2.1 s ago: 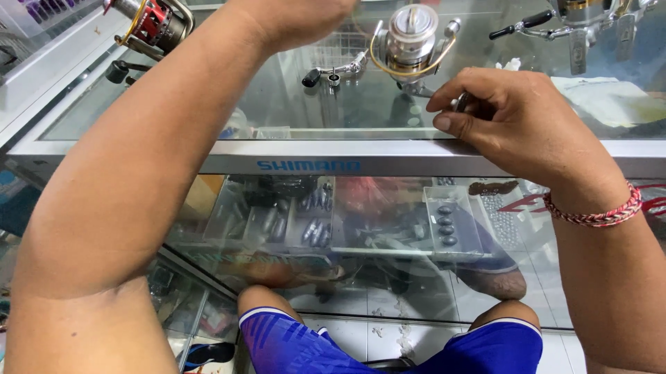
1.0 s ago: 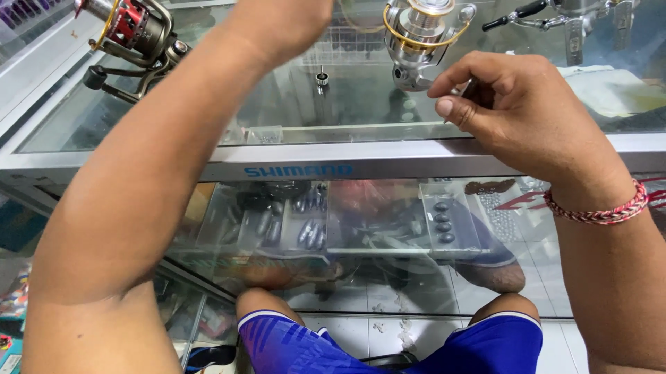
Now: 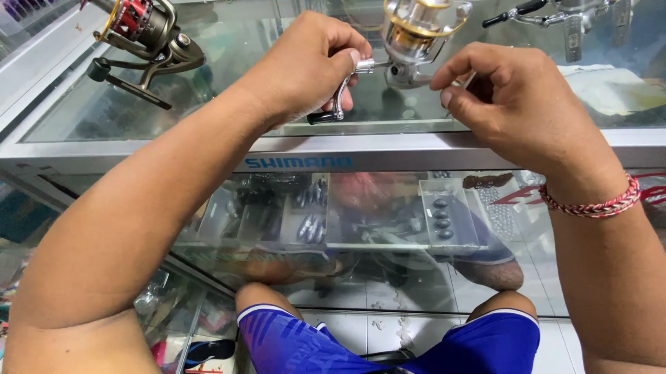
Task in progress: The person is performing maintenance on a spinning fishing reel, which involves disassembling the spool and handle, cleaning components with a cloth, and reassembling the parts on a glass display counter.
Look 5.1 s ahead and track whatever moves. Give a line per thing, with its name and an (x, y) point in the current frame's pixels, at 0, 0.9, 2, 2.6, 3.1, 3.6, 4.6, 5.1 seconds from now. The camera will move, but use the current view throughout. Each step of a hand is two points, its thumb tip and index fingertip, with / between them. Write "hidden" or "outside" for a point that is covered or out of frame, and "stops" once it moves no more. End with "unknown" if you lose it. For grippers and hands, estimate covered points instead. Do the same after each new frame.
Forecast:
silver and gold spinning reel: (416, 35) (425, 35) (433, 36) (429, 37) (433, 36) (428, 33) (364, 13) (330, 3)
reel crank handle with black knob: (340, 91) (359, 101) (365, 97) (359, 97) (365, 92) (356, 94) (350, 73) (266, 43)
thin metal tool: (465, 81) (464, 85) (475, 81) (473, 82) (481, 79) (471, 95) (448, 51) hidden
left hand: (351, 56)/(370, 67) (369, 64)/(383, 78) (382, 61)/(393, 68) (373, 59)/(385, 72) (380, 57)/(381, 67) (375, 56)/(379, 68) (426, 17)/(395, 20) outside
right hand: (447, 94)/(438, 96) (447, 96)/(438, 94) (451, 83)/(452, 82) (451, 86)/(450, 88) (455, 79)/(458, 77) (453, 97)/(447, 102) (425, 62)/(421, 64) (374, 80)/(363, 50)

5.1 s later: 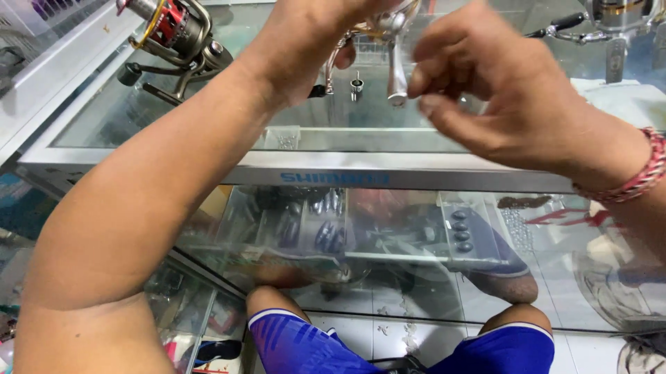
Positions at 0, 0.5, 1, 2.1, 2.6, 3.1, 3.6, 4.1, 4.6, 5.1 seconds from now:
silver and gold spinning reel: (391, 21) (346, 17) (420, 16) (415, 28) stops
reel crank handle with black knob: (332, 62) (298, 48) (369, 55) (371, 73) stops
small silver handle screw cap: (357, 85) hidden hidden (443, 68) (441, 70) (436, 71) stops
left hand: outside outside/(382, 2) (422, 0)/(442, 4) (428, 8)/(422, 18) (426, 9)/(421, 22) stops
right hand: (425, 97)/(419, 69) (363, 100)/(344, 94) (451, 81)/(439, 69) (440, 82)/(437, 66) (440, 84)/(439, 65) (436, 83)/(433, 67) (436, 89)/(433, 71) (434, 90)/(439, 87) (440, 98)/(441, 70) (437, 90)/(437, 67)

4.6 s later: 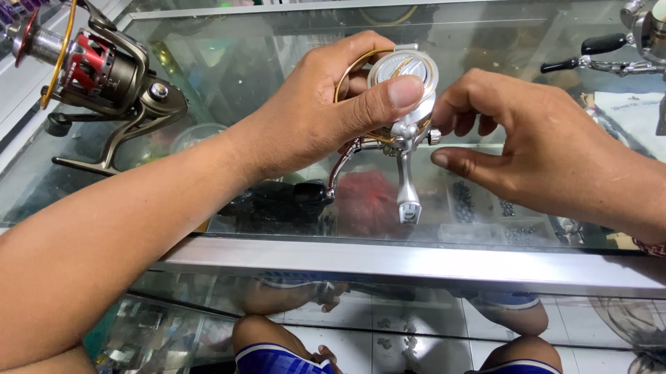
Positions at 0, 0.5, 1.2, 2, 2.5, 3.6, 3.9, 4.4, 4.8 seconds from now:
right hand: (440, 162)/(440, 126) (435, 154)/(435, 122) (434, 159)/(432, 122) (428, 155)/(424, 133) (435, 147)/(432, 134) (435, 155)/(439, 128) (436, 157)/(440, 122) (435, 171)/(434, 131) (434, 181)/(441, 126)

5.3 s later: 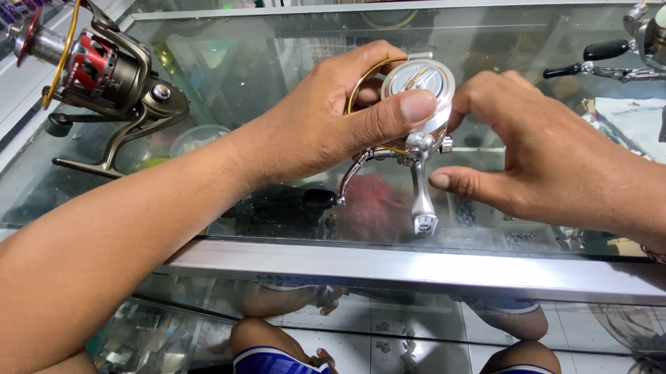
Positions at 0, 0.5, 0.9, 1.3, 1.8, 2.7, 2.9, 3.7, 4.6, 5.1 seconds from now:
right hand: (440, 183)/(451, 134) (436, 181)/(439, 139) (441, 181)/(450, 135) (440, 181)/(447, 139) (441, 181)/(451, 146) (443, 179)/(446, 140) (441, 185)/(456, 160) (444, 173)/(442, 133) (446, 158)/(448, 68) (459, 162)/(457, 46)

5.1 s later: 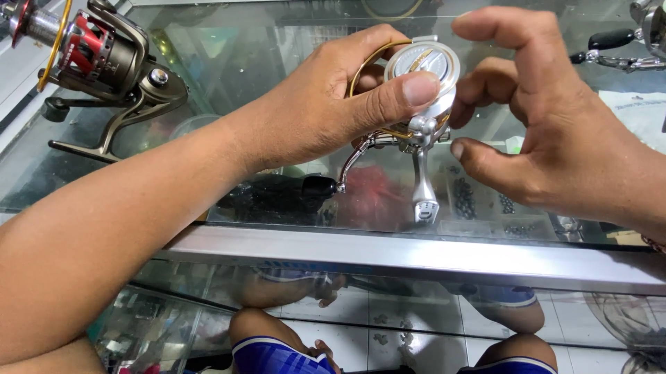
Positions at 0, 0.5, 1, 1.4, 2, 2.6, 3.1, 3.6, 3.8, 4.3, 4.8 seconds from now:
left hand: (428, 89)/(425, 82) (426, 89)/(425, 81) (425, 90)/(426, 81) (428, 90)/(427, 81) (431, 90)/(427, 81) (428, 90)/(427, 82) (425, 89)/(427, 80) (422, 91)/(450, 57) (415, 81)/(434, 75) (415, 87)/(456, 43) (422, 87)/(457, 39)
right hand: (461, 151)/(462, 31) (477, 143)/(463, 21) (475, 152)/(457, 20) (469, 147)/(466, 17) (448, 144)/(455, 19) (442, 154)/(450, 42) (441, 145)/(441, 128) (440, 147)/(440, 122) (438, 138)/(444, 125) (442, 149)/(445, 128) (440, 151)/(438, 122)

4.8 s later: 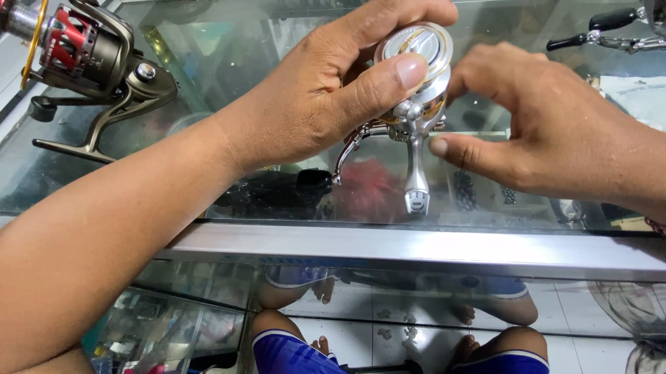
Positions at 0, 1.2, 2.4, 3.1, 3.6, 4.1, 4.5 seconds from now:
silver and gold spinning reel: (414, 79) (413, 81) (416, 81) (414, 83) (414, 82) (432, 76) (659, 232)
reel crank handle with black knob: (346, 151) (343, 152) (346, 154) (345, 156) (347, 155) (340, 176) (485, 255)
small silver handle screw cap: (439, 123) (439, 120) (441, 120) (441, 120) (441, 125) (467, 117) hidden
left hand: (415, 70)/(451, 19) (412, 77)/(450, 22) (417, 79)/(453, 31) (415, 81)/(453, 38) (418, 79)/(448, 27) (440, 78)/(463, 37) unknown
right hand: (437, 140)/(435, 111) (435, 136)/(442, 124) (437, 133)/(447, 117) (435, 127)/(450, 126) (456, 108)/(456, 87) outside/(596, 82) outside

